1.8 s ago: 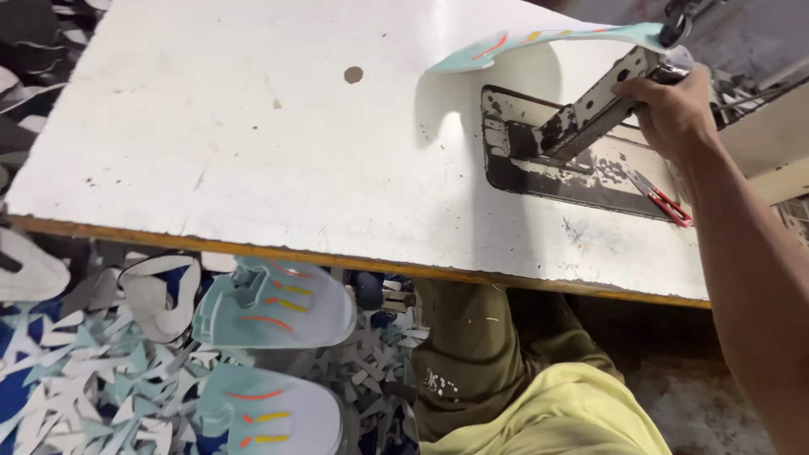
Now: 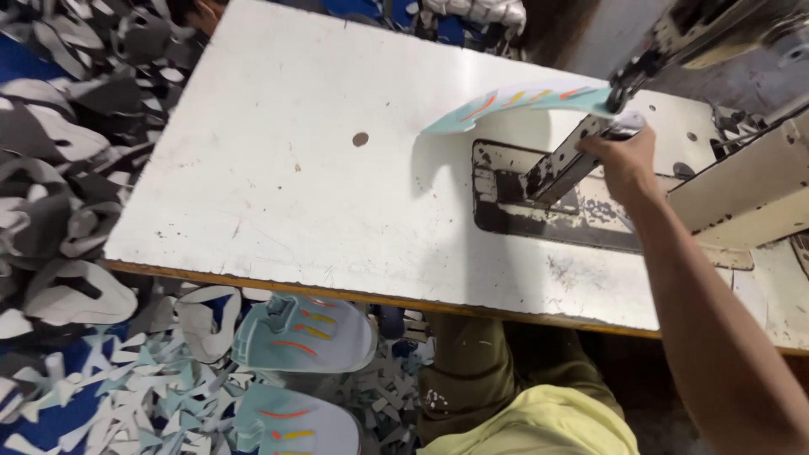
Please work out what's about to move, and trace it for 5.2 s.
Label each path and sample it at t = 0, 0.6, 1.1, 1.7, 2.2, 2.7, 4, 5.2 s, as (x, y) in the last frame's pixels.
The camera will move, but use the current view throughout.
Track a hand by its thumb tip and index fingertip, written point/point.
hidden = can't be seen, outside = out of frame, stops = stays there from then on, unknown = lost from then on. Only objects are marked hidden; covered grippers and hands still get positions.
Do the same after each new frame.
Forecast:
stack of mint and white shoe uppers: hidden hidden (274, 237) (321, 204) (349, 154) stops
mint and white shoe upper: (525, 99) (525, 99) (525, 99) (525, 99) (525, 99) (525, 99) (538, 73) hidden
mint and white shoe upper: hidden hidden hidden (284, 198) (402, 176) (562, 271) (550, 189) (521, 149)
right hand: (579, 143)/(592, 120) (584, 148)/(602, 119) (636, 245)/(634, 224) (605, 333)/(592, 318) (617, 313)/(603, 299) (628, 220)/(616, 225) (553, 149)/(555, 130) (614, 176)/(595, 190)

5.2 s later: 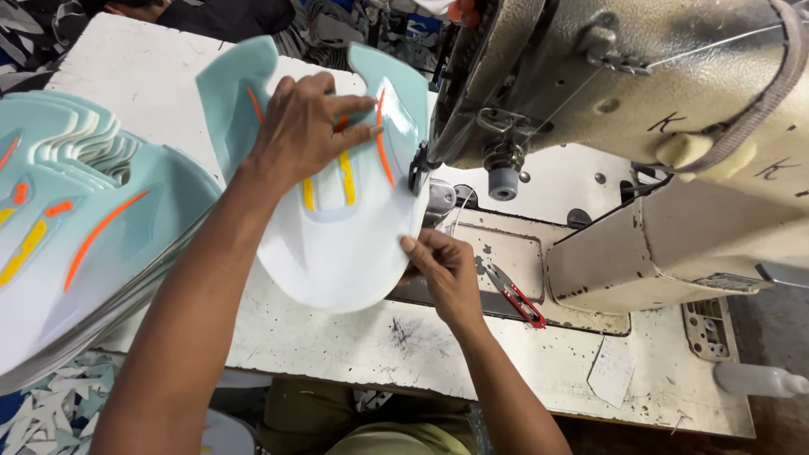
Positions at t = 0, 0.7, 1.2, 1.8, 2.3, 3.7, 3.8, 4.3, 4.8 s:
mint and white shoe upper: (331, 196) (284, 147) (299, 223) (333, 177) (338, 150) (380, 148) stops
mint and white shoe upper: hidden hidden hidden hidden hidden outside outside outside (27, 318)
left hand: (378, 134)/(367, 103) (299, 101)/(272, 52) (311, 259)/(278, 217) (358, 304)/(331, 241) (384, 202)/(379, 171) (147, 211)/(86, 156) (141, 207)/(83, 154) (136, 203)/(87, 137) (186, 243)/(174, 192)
right hand: (406, 240)/(395, 251) (410, 223)/(397, 235) (407, 243)/(398, 250) (406, 252)/(400, 253) (714, 281)/(754, 275) (435, 366)/(428, 355) (432, 369)/(426, 358) (412, 381)/(409, 368) (388, 387)/(384, 367)

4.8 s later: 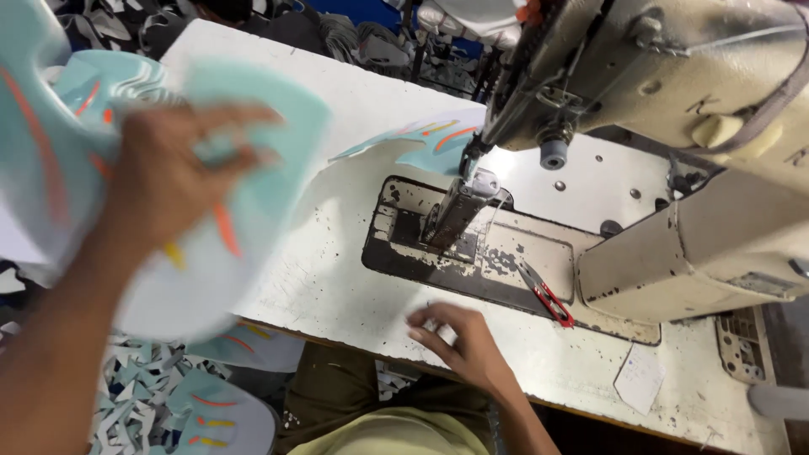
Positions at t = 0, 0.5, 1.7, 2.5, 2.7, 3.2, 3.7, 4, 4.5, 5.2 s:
mint and white shoe upper: (423, 139) (423, 139) (433, 81) hidden hidden hidden hidden hidden hidden hidden
mint and white shoe upper: (158, 202) (374, 279) (370, 235) (362, 210) (366, 184) (373, 143) (331, 137) (318, 189) (357, 176) (395, 174)
left hand: (272, 167)/(271, 122) (430, 206)/(433, 170) (458, 184)/(435, 149) (403, 174)/(400, 124) (409, 145)/(404, 100) (408, 101)/(389, 54) (334, 128)/(286, 39) (334, 218)/(291, 131) (377, 206)/(352, 169) (411, 216)/(404, 191)
right hand: (414, 332)/(410, 316) (445, 246)/(436, 245) (470, 150)/(474, 151) (429, 255)/(425, 267) (437, 224)/(428, 232) (449, 197)/(432, 207) (444, 199)/(432, 209) (444, 202)/(431, 208) (420, 265)/(416, 272) (545, 227)/(554, 217)

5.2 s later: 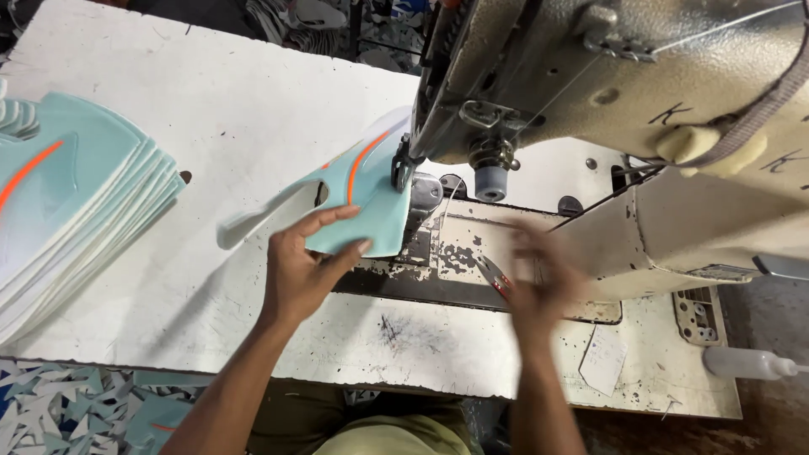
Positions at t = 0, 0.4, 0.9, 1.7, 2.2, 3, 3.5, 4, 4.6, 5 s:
mint and white shoe upper: (348, 183) (357, 136) (363, 137) (363, 137) (363, 137) (363, 137) (363, 137) (363, 137) (387, 109) (429, 52)
mint and white shoe upper: hidden hidden hidden outside outside (332, 327) (330, 298) (337, 256) (348, 260) (335, 253)
left hand: (364, 246)/(354, 214) (389, 197)/(374, 157) (286, 190)/(190, 102) (51, 189)/(15, 106) (27, 174)/outside (383, 256)/(377, 204) (382, 246)/(375, 195) (422, 212)/(394, 167) (418, 202)/(387, 157) (420, 214)/(392, 169)
right hand: (513, 245)/(523, 233) (754, 281)/(782, 273) (740, 284)/(779, 268) (712, 294)/(732, 289) (497, 321)/(493, 310) (397, 281)/(401, 291) (398, 265)/(396, 269) (448, 197)/(452, 184) (422, 154)/(416, 138) (445, 122)/(444, 121)

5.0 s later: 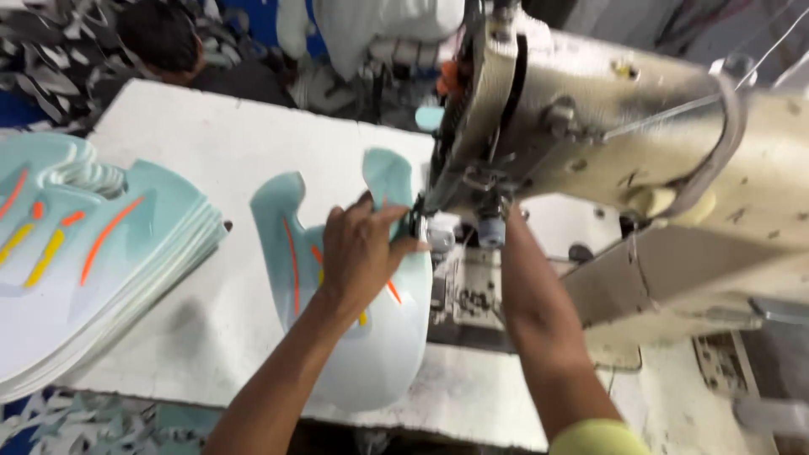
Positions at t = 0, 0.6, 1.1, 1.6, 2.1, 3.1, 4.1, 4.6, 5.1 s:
mint and white shoe upper: (351, 291) (336, 316) (330, 239) (318, 194) (278, 241) (347, 262) (373, 209) (365, 204) (365, 204)
left hand: (426, 253)/(401, 216) (352, 284)/(340, 233) (352, 203)/(347, 167) (326, 159)/(311, 123) (275, 275)/(258, 229) (361, 341)/(343, 293) (395, 257)/(385, 221) (143, 274)/(92, 201) (128, 245)/(110, 201)
right hand: (447, 175)/(446, 175) (418, 357)/(415, 360) (401, 283)/(393, 291) (405, 267)/(392, 276) (402, 267)/(390, 274) (394, 280)/(388, 283) (701, 326)/(704, 320) (699, 319)/(722, 315) (598, 333)/(607, 325)

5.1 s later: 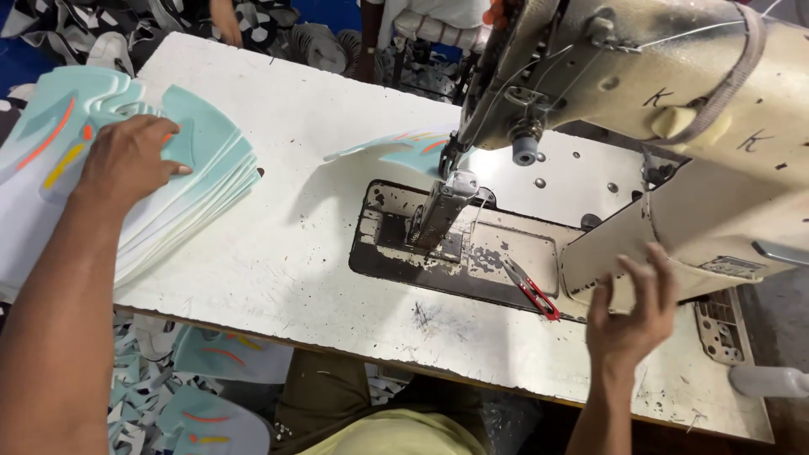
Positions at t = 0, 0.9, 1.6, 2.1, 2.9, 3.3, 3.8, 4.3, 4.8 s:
mint and white shoe upper: (398, 149) (398, 149) (398, 149) (398, 149) (450, 98) hidden hidden hidden hidden
mint and white shoe upper: (82, 164) (53, 158) (388, 282) (385, 264) (386, 227) (400, 240) (363, 209) (371, 145) (350, 121)
left hand: (185, 173)/(171, 130) (166, 123)/(146, 83) (431, 223)/(427, 188) (431, 213)/(427, 178) (457, 187)/(438, 163) (410, 213)/(375, 156) (389, 178)/(386, 141) (393, 117)/(384, 80) (350, 102)/(330, 49)
right hand: (616, 269)/(625, 262) (466, 318)/(461, 308) (447, 250)/(437, 251) (441, 231)/(442, 244) (483, 163)/(486, 160) (485, 230)/(471, 233) (424, 256)/(419, 266) (434, 199)/(422, 206) (436, 197)/(423, 210)

